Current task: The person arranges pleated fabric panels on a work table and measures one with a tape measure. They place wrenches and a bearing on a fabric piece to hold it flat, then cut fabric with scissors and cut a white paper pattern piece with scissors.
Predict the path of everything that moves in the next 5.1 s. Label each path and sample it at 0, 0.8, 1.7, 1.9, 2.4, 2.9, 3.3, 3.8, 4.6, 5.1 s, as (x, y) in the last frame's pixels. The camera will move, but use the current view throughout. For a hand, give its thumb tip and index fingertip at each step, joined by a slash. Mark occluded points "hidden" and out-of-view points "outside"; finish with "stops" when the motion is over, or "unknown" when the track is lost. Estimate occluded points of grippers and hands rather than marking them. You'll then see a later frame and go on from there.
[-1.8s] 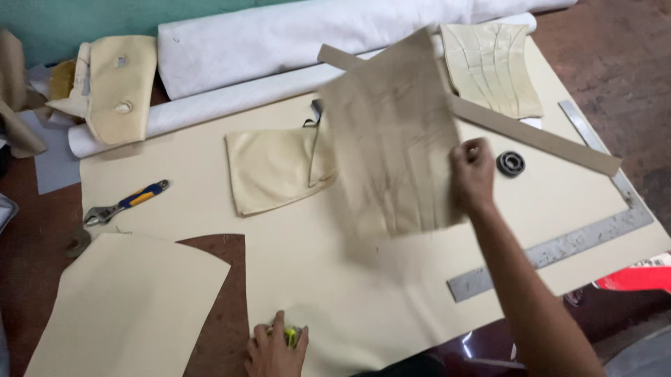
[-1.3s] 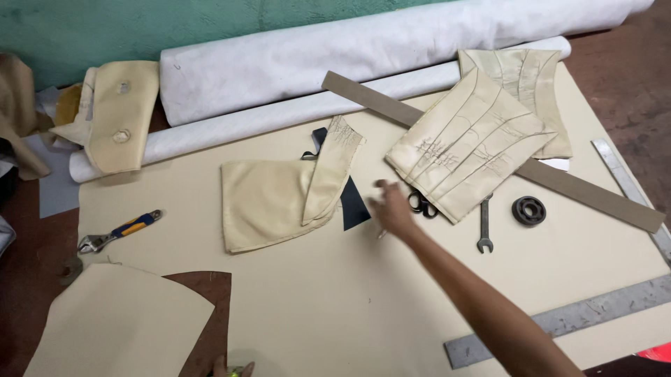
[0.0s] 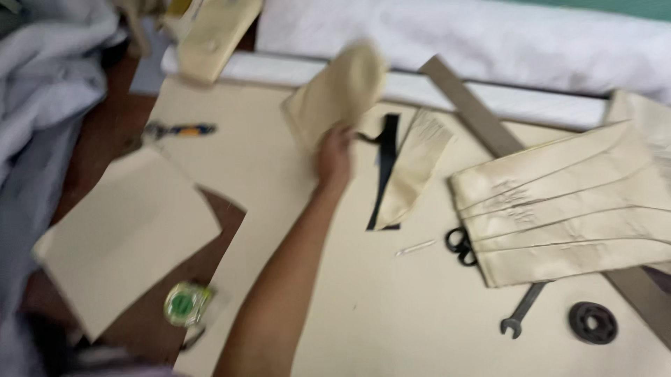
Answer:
tape measure: (186, 304) (168, 280) (158, 287) (158, 287) (158, 287) (158, 287) (158, 287) (158, 287) outside outside
worn greyish-beige pleated fabric panel: (645, 115) (477, 226) (334, 287) (330, 289) (321, 292) (320, 289) (319, 289) (321, 284) (284, 307) (284, 307)
flat rounded cream fabric cover: (335, 96) (336, 133) stops
left hand: (352, 126)/(349, 119) (200, 291)/(188, 260) (268, 333)/(259, 325) (265, 340)/(254, 338) (353, 342)/(344, 302) (322, 352)/(293, 320) (309, 354)/(276, 318) (241, 310)/(208, 287) outside/(314, 358) outside/(340, 343)
right hand: (606, 220)/(655, 218) (543, 247)/(545, 224) (379, 367)/outside (381, 371)/outside (359, 274)/(362, 239) (339, 242)/(334, 218) (350, 239)/(348, 216) (375, 290)/(363, 270) outside/(323, 345) outside/(350, 345)

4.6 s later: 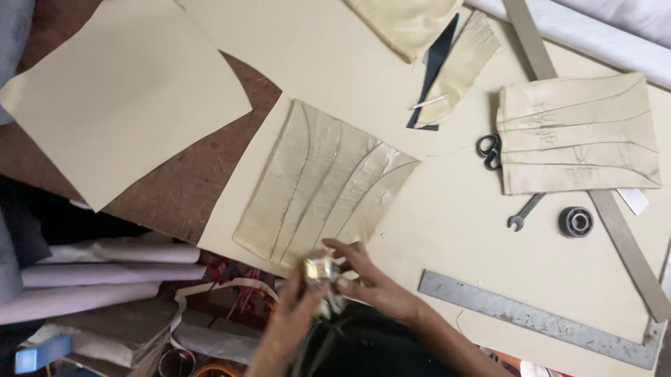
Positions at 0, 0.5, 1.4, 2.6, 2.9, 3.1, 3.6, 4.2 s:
tape measure: (321, 272) (372, 269) (368, 260) (431, 209) (427, 210) (427, 210) (428, 211) (433, 207)
left hand: (319, 288)/(315, 258) (357, 273)/(342, 245) (370, 268)/(355, 264) (252, 130)/(250, 126) (251, 132)/(248, 129) (251, 131)/(248, 129) (255, 136)/(249, 133) (264, 136)/(255, 127)
right hand: (340, 285)/(328, 245) (353, 291)/(352, 247) (372, 283)/(350, 243) (413, 213)/(417, 226) (409, 213)/(411, 224) (409, 214)/(411, 226) (411, 214)/(414, 226) (414, 211)/(421, 223)

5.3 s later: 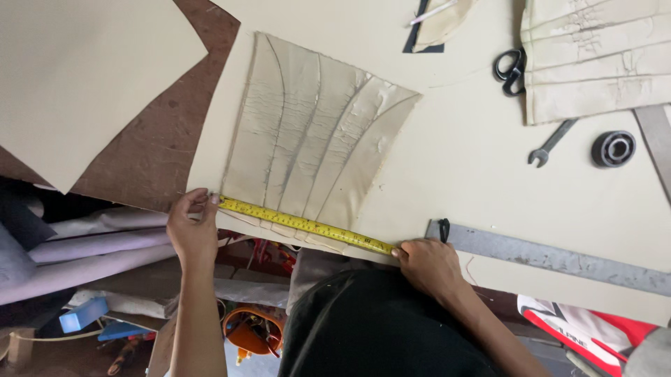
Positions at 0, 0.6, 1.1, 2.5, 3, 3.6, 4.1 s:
tape measure: (409, 253) (405, 251) (406, 251) (428, 151) stops
left hand: (216, 198)/(205, 191) (211, 194)/(204, 189) (209, 191)/(206, 185) (231, 79)/(228, 74) (233, 79)/(230, 75) (236, 82)/(231, 77) (237, 83)/(230, 80)
right hand: (395, 250)/(406, 261) (391, 247)/(401, 256) (391, 244)/(403, 256) (416, 147)/(425, 160) stops

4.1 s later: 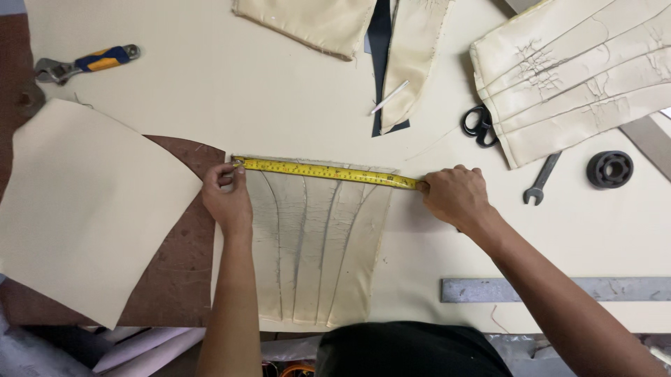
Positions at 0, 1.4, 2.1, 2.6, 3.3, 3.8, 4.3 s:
tape measure: (433, 186) (507, 351) (512, 300) (387, 359) outside outside (271, 294)
worn greyish-beige pleated fabric panel: (310, 244) (280, 174) (446, 25) stops
left hand: (240, 168)/(234, 167) (284, 202)/(282, 188) (503, 285)/(467, 223) (367, 306)/(372, 277) (351, 351)/(354, 310) (319, 319)/(301, 291) (290, 222)/(262, 194)
right hand: (421, 185)/(433, 198) (437, 295)/(429, 297) (495, 236)/(474, 234) (423, 266)/(413, 258) (355, 315)/(359, 311) (339, 254)/(338, 248) (308, 275)/(307, 264)

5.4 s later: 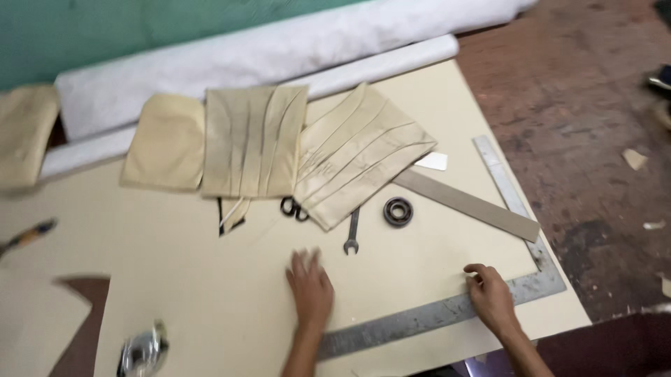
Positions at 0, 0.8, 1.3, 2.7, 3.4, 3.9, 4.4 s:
tape measure: (144, 351) (144, 351) (144, 351) (144, 351) (144, 351) (144, 351) (198, 328)
flat rounded cream fabric cover: (166, 143) (166, 143) (161, 154) (212, 327) (205, 330) outside outside
left hand: (317, 272)/(310, 253) (211, 223)/(197, 227) (218, 201)/(221, 194) (245, 346)/(253, 339) (214, 331)/(221, 335) (191, 366)/(206, 365) (224, 352)/(232, 300)

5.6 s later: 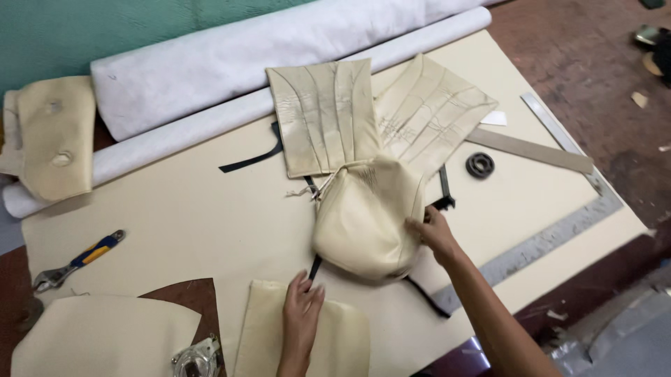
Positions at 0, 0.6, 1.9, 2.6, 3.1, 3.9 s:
flat rounded cream fabric cover: (309, 335) (309, 335) (309, 335) (304, 316) (310, 339) (304, 343)
puffy cream cover with black straps: (369, 220) (337, 248) hidden hidden hidden hidden
left hand: (318, 290)/(303, 275) (311, 291)/(300, 275) (63, 187)/(53, 169) (287, 367)/(262, 362) outside/(262, 370) (364, 308)/(342, 282)
right hand: (404, 216)/(410, 209) (392, 210)/(370, 200) (386, 313)/(388, 286) (358, 264)/(354, 249) (371, 275)/(374, 285) (364, 298)/(356, 271)

